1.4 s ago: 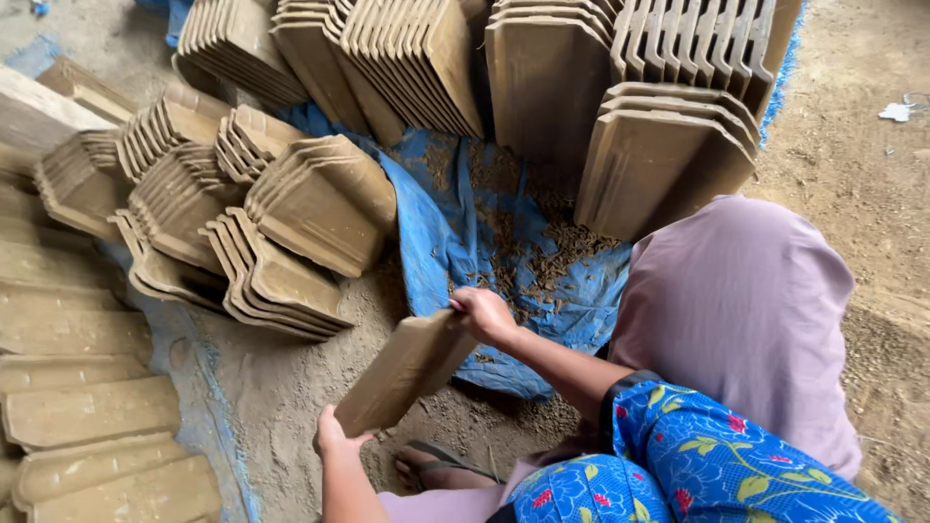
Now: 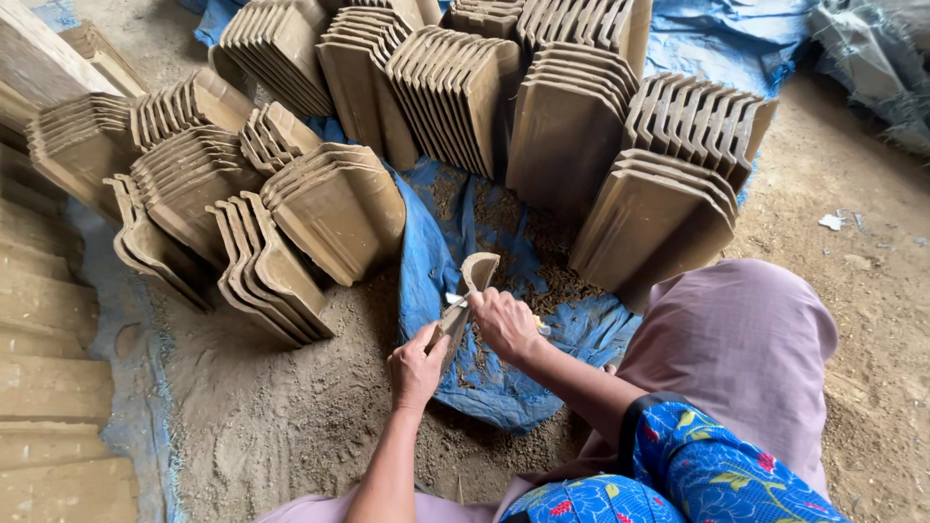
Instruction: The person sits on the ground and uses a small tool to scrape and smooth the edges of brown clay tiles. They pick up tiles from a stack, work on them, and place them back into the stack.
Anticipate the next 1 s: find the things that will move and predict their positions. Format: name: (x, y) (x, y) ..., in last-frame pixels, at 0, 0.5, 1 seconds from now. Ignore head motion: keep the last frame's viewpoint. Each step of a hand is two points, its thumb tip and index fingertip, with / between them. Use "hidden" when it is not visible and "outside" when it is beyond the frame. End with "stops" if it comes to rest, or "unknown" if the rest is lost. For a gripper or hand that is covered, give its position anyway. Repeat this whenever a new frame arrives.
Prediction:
brown clay roof tile: (461, 311) (441, 311) (432, 314)
small scraping knife: (462, 302) (447, 276) (446, 269)
left hand: (446, 337)/(441, 326) (429, 331)/(422, 317) (420, 336)/(414, 321)
right hand: (478, 309)/(483, 310) (464, 281)/(462, 279) (452, 272)/(455, 268)

